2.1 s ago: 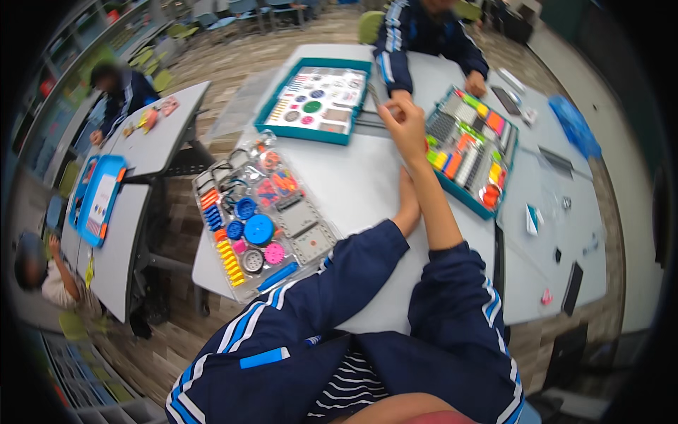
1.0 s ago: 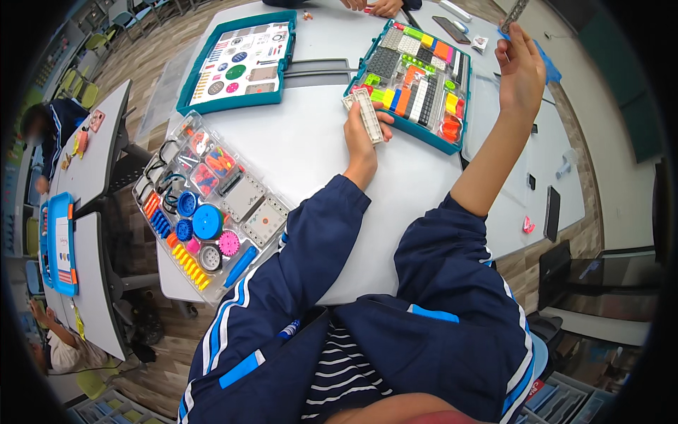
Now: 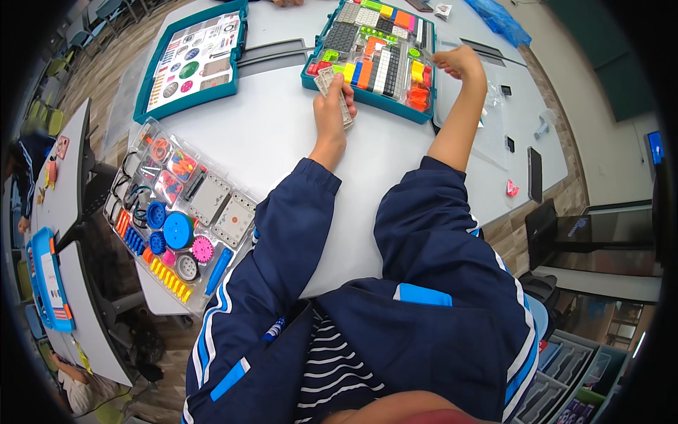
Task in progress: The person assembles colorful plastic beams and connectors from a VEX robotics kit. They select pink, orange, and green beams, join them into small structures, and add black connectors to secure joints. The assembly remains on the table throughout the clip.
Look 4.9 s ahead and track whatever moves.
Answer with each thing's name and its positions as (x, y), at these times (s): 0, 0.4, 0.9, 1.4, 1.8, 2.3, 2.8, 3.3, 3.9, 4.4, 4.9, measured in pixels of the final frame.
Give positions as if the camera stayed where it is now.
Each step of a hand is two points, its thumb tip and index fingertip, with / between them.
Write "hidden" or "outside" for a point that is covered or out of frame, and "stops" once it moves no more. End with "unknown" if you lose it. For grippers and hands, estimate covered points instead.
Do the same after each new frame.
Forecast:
light gray wide plate: (333, 95) (335, 95) (336, 97) (335, 94) (335, 94) (338, 93) (332, 97) (340, 100) (352, 84) (359, 89) (457, 43)
light gray narrow beam: (426, 53) (427, 71) (426, 72) (430, 67) (420, 70) (420, 69) (384, 75) (319, 92) (349, 90) (357, 92) (458, 44)
left hand: (338, 73)/(348, 92) (339, 74)/(349, 92) (339, 74)/(350, 92) (339, 75)/(351, 91) (339, 74)/(353, 91) (346, 74)/(358, 88) (318, 78)/(348, 82) (321, 76)/(354, 79) (340, 80)/(362, 75) (357, 87)/(367, 77) (386, 115)/(388, 108)
right hand: (432, 57)/(437, 63) (428, 72)/(434, 76) (425, 74)/(430, 78) (433, 70)/(437, 75) (430, 73)/(432, 72) (427, 70)/(430, 67) (320, 80)/(335, 73) (335, 71)/(333, 61) (355, 56)/(354, 51) (355, 67)/(349, 59) (458, 31)/(466, 34)

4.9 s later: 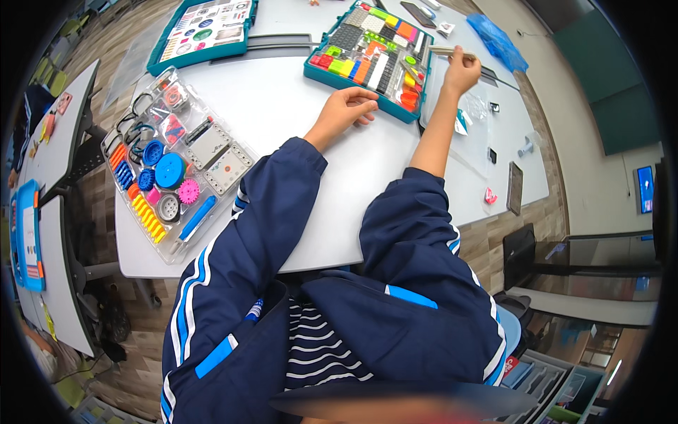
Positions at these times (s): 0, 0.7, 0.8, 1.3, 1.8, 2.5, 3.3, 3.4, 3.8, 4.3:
light gray wide plate: (449, 52) (390, 50) (387, 50) (384, 42) (388, 46) (395, 53) (404, 61) stops
light gray narrow beam: (449, 50) (394, 49) (393, 49) hidden hidden hidden (414, 56) stops
left hand: (375, 104)/(378, 100) (368, 118)/(370, 115) (367, 118)/(369, 115) (359, 121)/(363, 117) (361, 134)/(365, 130) (196, 216)/(187, 203) (186, 220)/(176, 211) (186, 219)/(177, 210) (171, 210)/(161, 201) (165, 189)/(148, 176)
right hand: (452, 42)/(459, 46) (377, 51)/(390, 42) (369, 52)/(392, 40) (364, 41)/(378, 35) (388, 52)/(387, 41) (353, 49)/(355, 42) (222, 172)/(208, 142) (223, 173)/(206, 144) (216, 217)/(190, 189) (218, 218)/(188, 192)

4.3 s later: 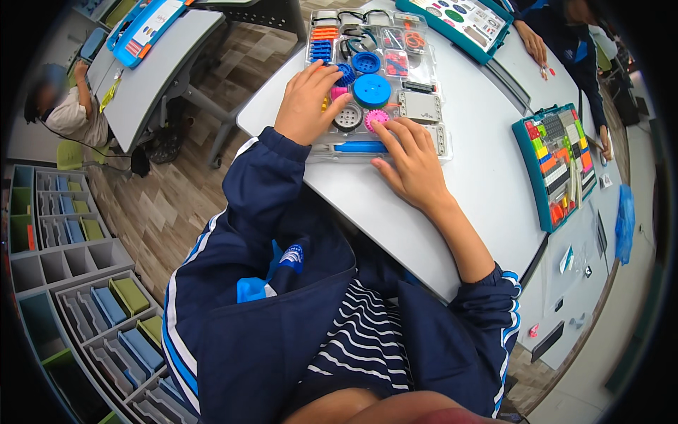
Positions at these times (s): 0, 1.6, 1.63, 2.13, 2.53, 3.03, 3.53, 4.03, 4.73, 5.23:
left hand: (347, 99)/(340, 74) (341, 99)/(340, 78) (340, 99)/(339, 78) (335, 90)/(336, 72) (339, 90)/(337, 73) (338, 89)/(338, 72) (329, 87)/(335, 67) stops
right hand: (374, 163)/(374, 121) (372, 160)/(374, 127) (371, 159)/(374, 127) (369, 150)/(372, 123) (371, 148)/(371, 122) (405, 150)/(406, 126) (590, 186)/(592, 184) (575, 165)/(580, 169) stops

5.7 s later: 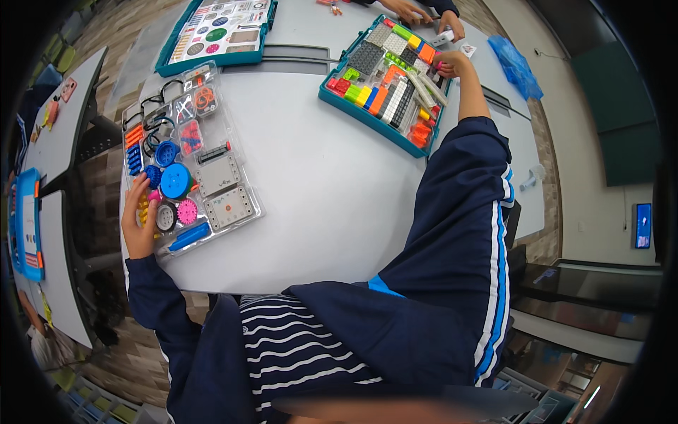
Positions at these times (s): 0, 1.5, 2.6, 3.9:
pink beam: (442, 67) (316, 199) (294, 182) (279, 190)
pink beam: (445, 69) (355, 169) (331, 190) (330, 200)
left hand: (153, 202)/(148, 180) (299, 195)/(307, 187) (304, 210)/(304, 185) (201, 136)/(175, 120)
right hand: (429, 62)/(436, 62) (361, 161)/(357, 164) (346, 190)/(351, 186) (329, 207)/(329, 194)

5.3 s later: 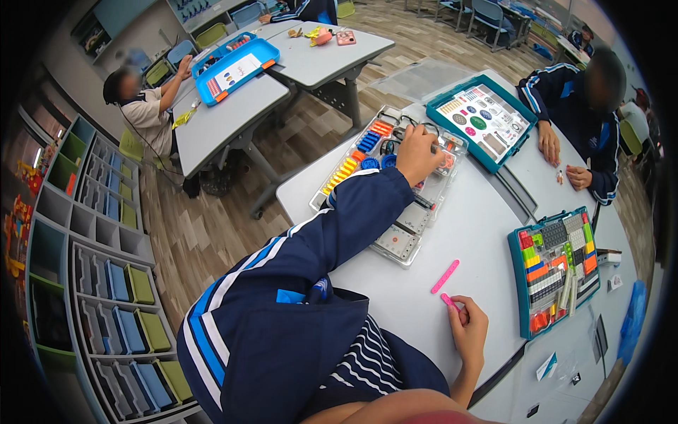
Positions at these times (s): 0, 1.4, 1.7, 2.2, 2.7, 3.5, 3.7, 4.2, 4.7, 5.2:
small clear box of pins and shafts: (432, 148) (470, 297) (467, 296) (462, 297) (462, 295) (473, 299) (473, 294) (470, 300) stops
left hand: (440, 151)/(435, 144) (464, 308)/(488, 281) (459, 308)/(479, 286) (457, 312)/(478, 290) (458, 311)/(482, 285) (454, 309)/(484, 281) (457, 306)/(484, 277) (454, 309)/(487, 286) stops
right hand: (452, 310)/(455, 303) (464, 307)/(482, 289) (465, 309)/(480, 291) (463, 312)/(477, 292) (474, 302)/(481, 287) (491, 303)/(499, 299) (473, 310)/(478, 305) (465, 312)/(472, 309) (461, 314)/(467, 311) (457, 311)/(464, 308)

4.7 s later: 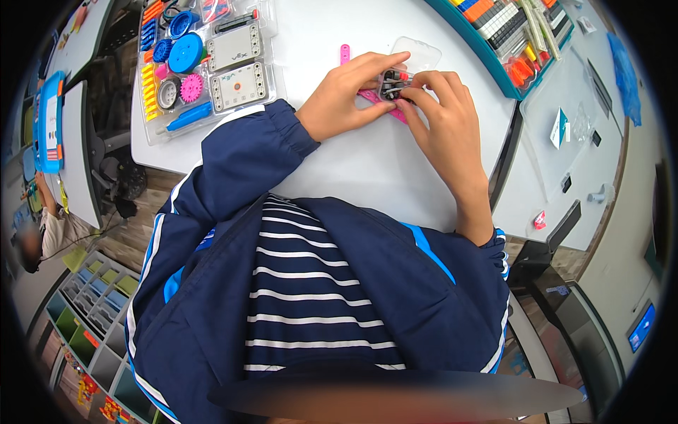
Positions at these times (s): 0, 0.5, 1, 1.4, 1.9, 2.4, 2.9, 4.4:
pink beam: (345, 55) (345, 55) (345, 55) (345, 55) (345, 55) (345, 55) (342, 83) (336, 67)
small clear box of pins and shafts: (397, 84) (397, 83) (396, 84) (399, 85) (349, 20) stops
tiny pink connector pin: hidden (389, 98) (387, 99) (384, 99) (402, 85) (396, 91) (390, 96) (375, 51)
left hand: (389, 104)/(413, 54) (387, 101)/(410, 53) (386, 102)/(412, 55) (387, 101)/(414, 57) (352, 37)/outside (345, 61)/(337, 24) (329, 104)/(328, 82) (353, 97)/(349, 75)
right hand: (403, 105)/(409, 97) (395, 104)/(402, 96) (388, 105)/(396, 97) (388, 103)/(397, 98) (409, 90)/(412, 85) (402, 93)/(401, 89) (396, 97)/(396, 92) (390, 62)/(383, 51)

